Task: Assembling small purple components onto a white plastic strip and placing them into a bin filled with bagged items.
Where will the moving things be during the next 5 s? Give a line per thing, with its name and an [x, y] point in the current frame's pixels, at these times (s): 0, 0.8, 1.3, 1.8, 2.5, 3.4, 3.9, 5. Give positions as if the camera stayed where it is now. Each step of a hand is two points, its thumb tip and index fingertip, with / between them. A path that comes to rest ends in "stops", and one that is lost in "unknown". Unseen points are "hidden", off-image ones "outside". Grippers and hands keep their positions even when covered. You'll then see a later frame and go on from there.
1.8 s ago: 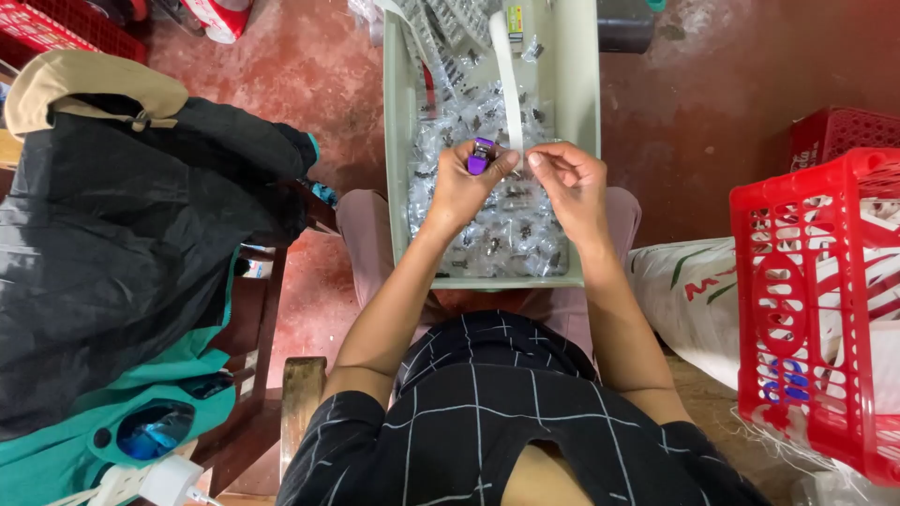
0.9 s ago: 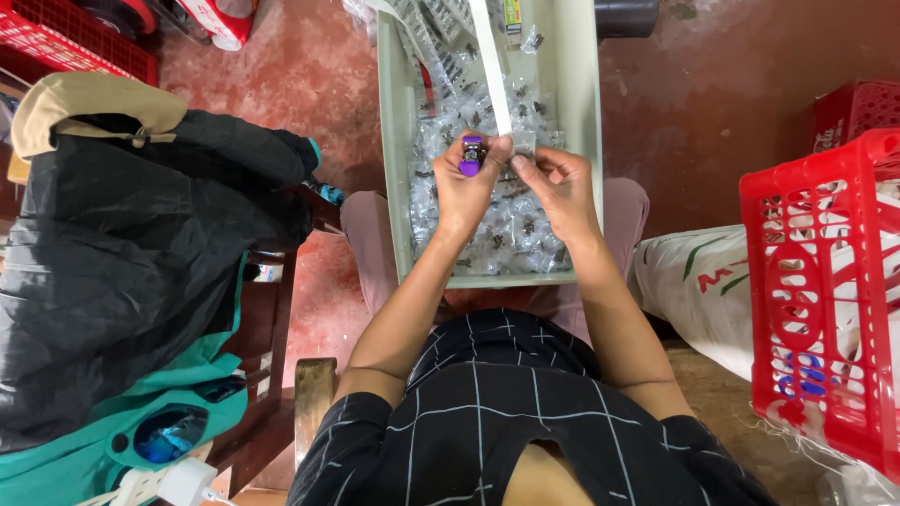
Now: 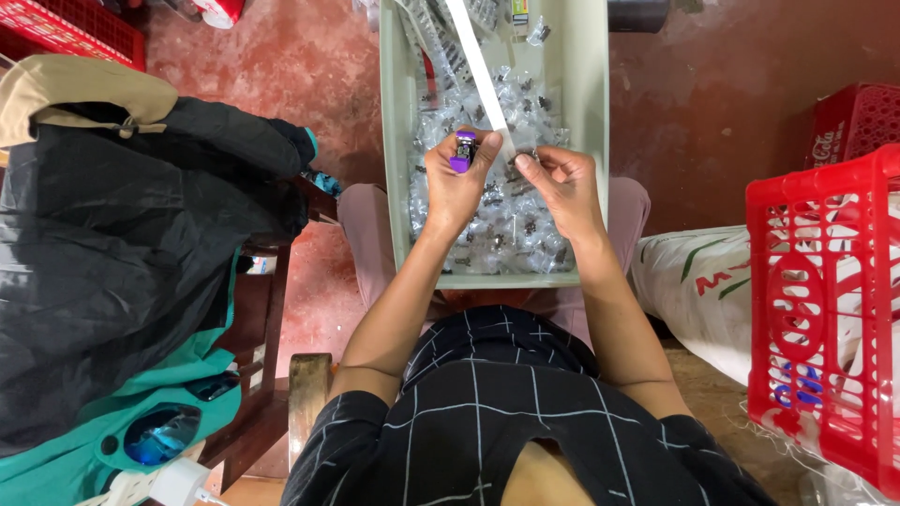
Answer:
small purple stapler: [463, 153] [458, 154] [481, 160] [496, 173] [413, 138] [396, 173] [426, 165] [469, 122]
long white strip with stapled packets: [488, 93] [495, 92] [504, 92] [468, 103] [437, 96] [420, 111] [477, 104] [511, 71]
small clear packet of dark bits: hidden hidden hidden hidden hidden [508, 135] [493, 154] [541, 129]
left hand: [501, 135]/[500, 144] [497, 138]/[493, 145] [508, 187]/[495, 139] [528, 194]/[516, 169] [470, 136]/[452, 140] [431, 168]/[423, 170] [472, 172]/[460, 169] [518, 122]/[504, 155]
right hand: [514, 158]/[523, 171] [517, 157]/[521, 155] [529, 162]/[538, 159] [525, 176]/[533, 177] [510, 142]/[501, 139] [529, 129]/[511, 121] [501, 155]/[499, 128] [553, 154]/[553, 143]

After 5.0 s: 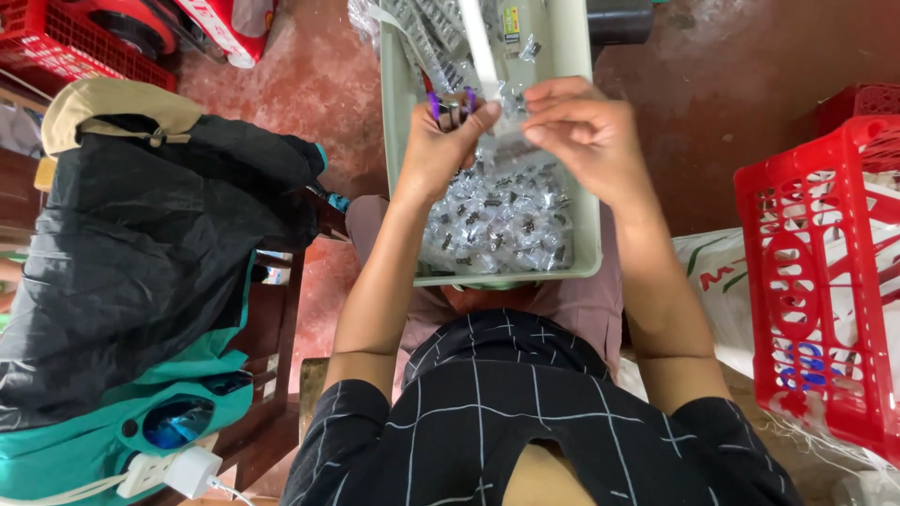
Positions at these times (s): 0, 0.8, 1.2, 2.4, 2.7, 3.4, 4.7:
small purple stapler: [450, 110] [434, 120] [439, 124] [426, 122] [430, 113] [454, 131] [481, 135]
long white strip with stapled packets: [484, 62] [457, 69] [464, 67] [470, 71] [480, 66] [493, 65] [503, 77]
small clear packet of dark bits: [515, 112] [502, 132] [500, 126] [497, 132] [501, 127] [516, 128] [510, 138]
left hand: [494, 107]/[484, 139] [477, 123]/[465, 137] [482, 123]/[469, 134] [469, 120]/[463, 121] [468, 120]/[455, 88] [487, 161]/[471, 107] [487, 154]/[479, 122]
right hand: [528, 135]/[526, 124] [482, 165]/[491, 130] [485, 146]/[491, 138] [483, 142]/[486, 129] [489, 137]/[494, 125] [502, 138]/[506, 126] [486, 140]/[494, 127]

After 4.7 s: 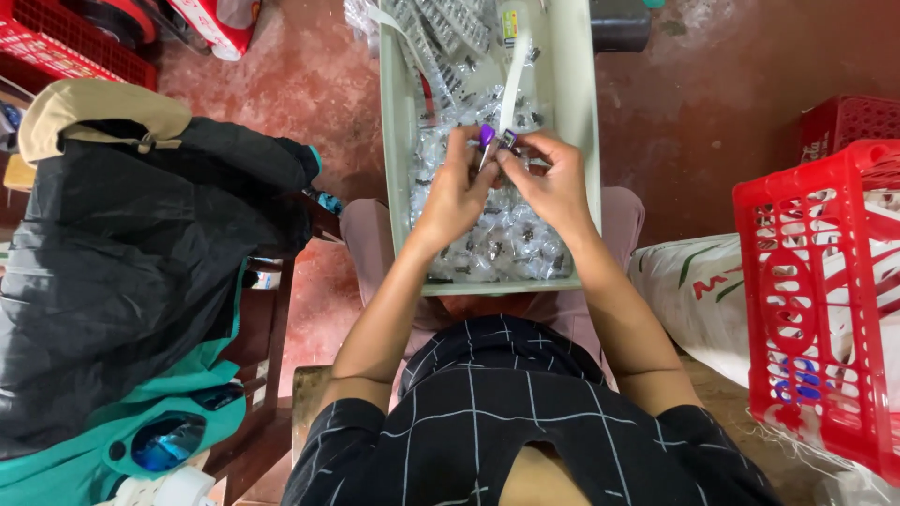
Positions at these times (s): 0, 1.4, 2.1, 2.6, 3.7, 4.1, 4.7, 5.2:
small purple stapler: [488, 149] [481, 138] [467, 135] [414, 361] [391, 199] [470, 149] [462, 154] [460, 150]
long white strip with stapled packets: [512, 90] [573, 85] [545, 86] [537, 77] [514, 88] [509, 96] [485, 99] [492, 102]
small clear packet of dark bits: [517, 152] [543, 150] [541, 157] [537, 146] [521, 164] [523, 166] [514, 163] [513, 171]
left hand: [494, 168]/[487, 136] [491, 156]/[467, 113] [484, 148]/[473, 123] [427, 402]/[436, 369] [445, 205]/[419, 192] [510, 154]/[504, 150] [498, 156]/[488, 155] [495, 158]/[486, 150]
right hand: [493, 154]/[501, 140] [551, 151]/[549, 142] [537, 166]/[552, 125] [528, 157]/[539, 118] [515, 174]/[527, 135] [513, 195]/[541, 130] [512, 190]/[520, 163] [513, 191]/[519, 168]

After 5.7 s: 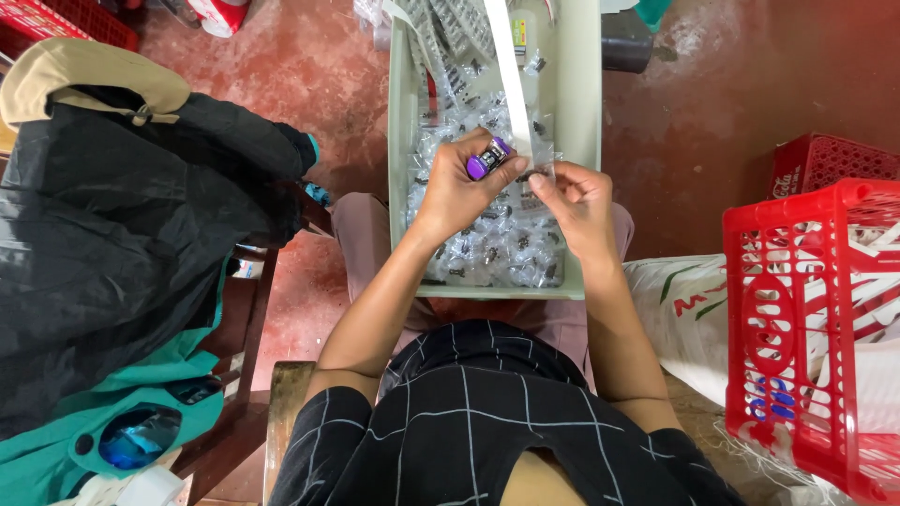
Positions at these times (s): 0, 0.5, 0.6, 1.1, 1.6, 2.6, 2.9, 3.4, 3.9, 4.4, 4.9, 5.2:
small purple stapler: [488, 159] [475, 146] [484, 150] [493, 152] [500, 154] [447, 126] [457, 130] [465, 122] [482, 127] [483, 128] [504, 135] [507, 134]
long white strip with stapled packets: [516, 104] [508, 99] [515, 103] [528, 108] [559, 98] [473, 91] [482, 93] [521, 95] [533, 84] [527, 88] [547, 99] [548, 98]
small clear packet of dark bits: [537, 169] [534, 175] [535, 173] [537, 176] [559, 165] hidden hidden [571, 156] [552, 148] [547, 164] stops
left hand: [524, 164]/[516, 165] [517, 148]/[509, 156] [523, 154]/[513, 157] [525, 157]/[513, 162] [528, 190]/[516, 123] [495, 113]/[479, 114] [508, 120]/[489, 122] [521, 126]/[501, 109] [547, 133]/[521, 114] [546, 140]/[524, 110] [552, 152]/[537, 115] [551, 154]/[541, 118]
right hand: [530, 179]/[532, 176] [531, 183]/[535, 178] [527, 178]/[527, 176] [533, 182]/[539, 184] [550, 167]/[553, 158] [596, 152]/[568, 147] [567, 166]/[580, 133] [557, 167]/[563, 159] [550, 167]/[554, 150] [541, 182]/[544, 159] [533, 164]/[535, 160] [533, 168]/[539, 166]

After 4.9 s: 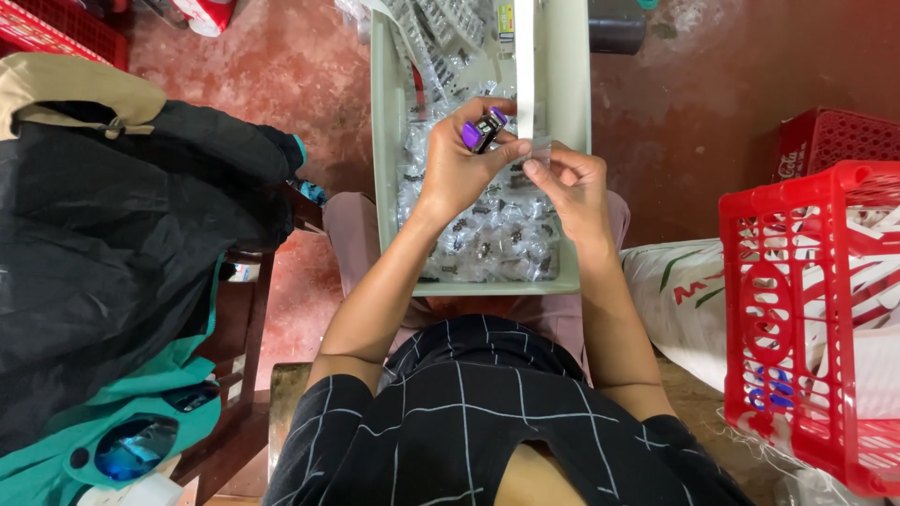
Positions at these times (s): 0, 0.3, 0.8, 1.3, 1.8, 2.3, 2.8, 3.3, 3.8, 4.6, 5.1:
small purple stapler: [484, 129] [487, 129] [473, 122] [505, 150] [515, 165] [496, 128] [357, 148] [354, 168] [412, 157] [458, 142] [468, 150]
long white strip with stapled packets: [526, 90] [526, 89] [539, 92] [554, 90] [521, 93] [525, 98] [352, 109] [364, 118] [423, 105] [477, 94] [488, 104]
small clear packet of dark bits: [533, 157] [533, 157] [541, 155] [557, 157] [550, 167] hidden hidden hidden hidden hidden hidden
small clear packet of dark bits: hidden hidden hidden hidden hidden hidden hidden [493, 162] [493, 176] [500, 172] [509, 171]
left hand: [533, 145]/[517, 108] [533, 147]/[520, 110] [521, 142]/[511, 108] [523, 179]/[525, 127] [534, 187]/[542, 155] [512, 150]/[507, 121] [393, 129]/[383, 156] [384, 154]/[378, 167] [442, 153]/[429, 171] [494, 150]/[469, 164] [501, 162]/[481, 167]
right hand: [514, 158]/[517, 154] [515, 163]/[522, 160] [524, 157]/[531, 153] [542, 159]/[549, 152] [533, 176]/[539, 159] [532, 162]/[540, 136] [491, 179]/[501, 181] [489, 162]/[484, 153] [485, 174]/[489, 160] [492, 194]/[501, 176] [500, 182]/[503, 174]

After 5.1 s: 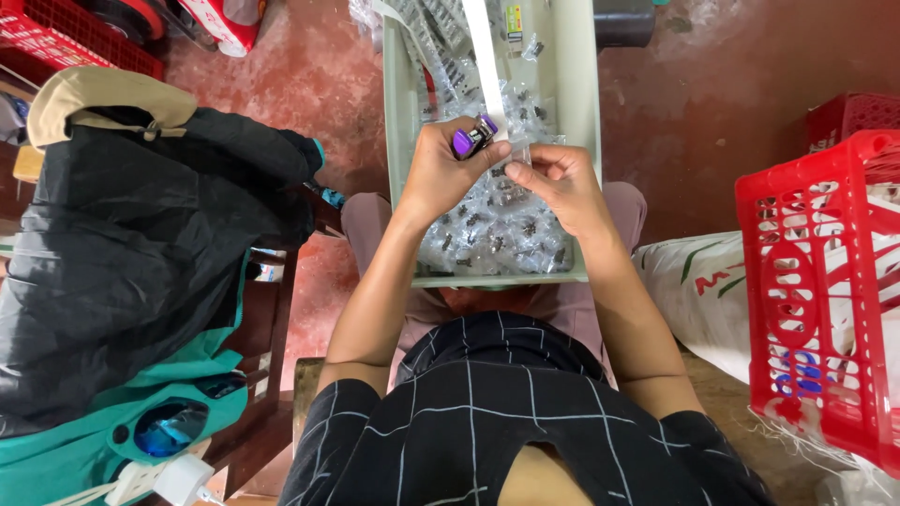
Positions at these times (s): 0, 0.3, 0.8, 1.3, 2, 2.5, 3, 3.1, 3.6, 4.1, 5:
small purple stapler: [474, 138] [458, 138] [465, 137] [471, 144] [511, 158] [496, 152] [366, 137] [349, 145] [338, 155] [412, 138] [448, 125]
long white strip with stapled packets: [492, 93] [500, 91] [508, 90] [539, 81] [497, 97] [487, 98] [385, 92] [374, 97] [354, 107] [442, 92] [472, 85]
small clear packet of dark bits: [515, 157] [519, 153] [527, 153] [544, 152] [546, 156] [527, 151] hidden hidden hidden hidden hidden
small clear packet of dark bits: hidden hidden hidden hidden hidden hidden hidden hidden [491, 133] [479, 139] [500, 151]
left hand: [506, 148]/[487, 154] [495, 143]/[486, 148] [502, 145]/[495, 148] [499, 171]/[488, 113] [534, 183]/[531, 150] [526, 172]/[511, 143] [409, 123]/[399, 131] [391, 129]/[384, 135] [369, 138]/[366, 150] [444, 131]/[437, 140] [493, 133]/[472, 143]
right hand: [506, 168]/[509, 161] [505, 162]/[508, 152] [516, 163]/[517, 150] [538, 153]/[540, 142] [532, 166]/[534, 153] [516, 161]/[525, 131] [490, 134]/[494, 133] [492, 153]/[499, 150] [489, 123]/[483, 124] [479, 149]/[480, 124] [490, 168]/[499, 147]

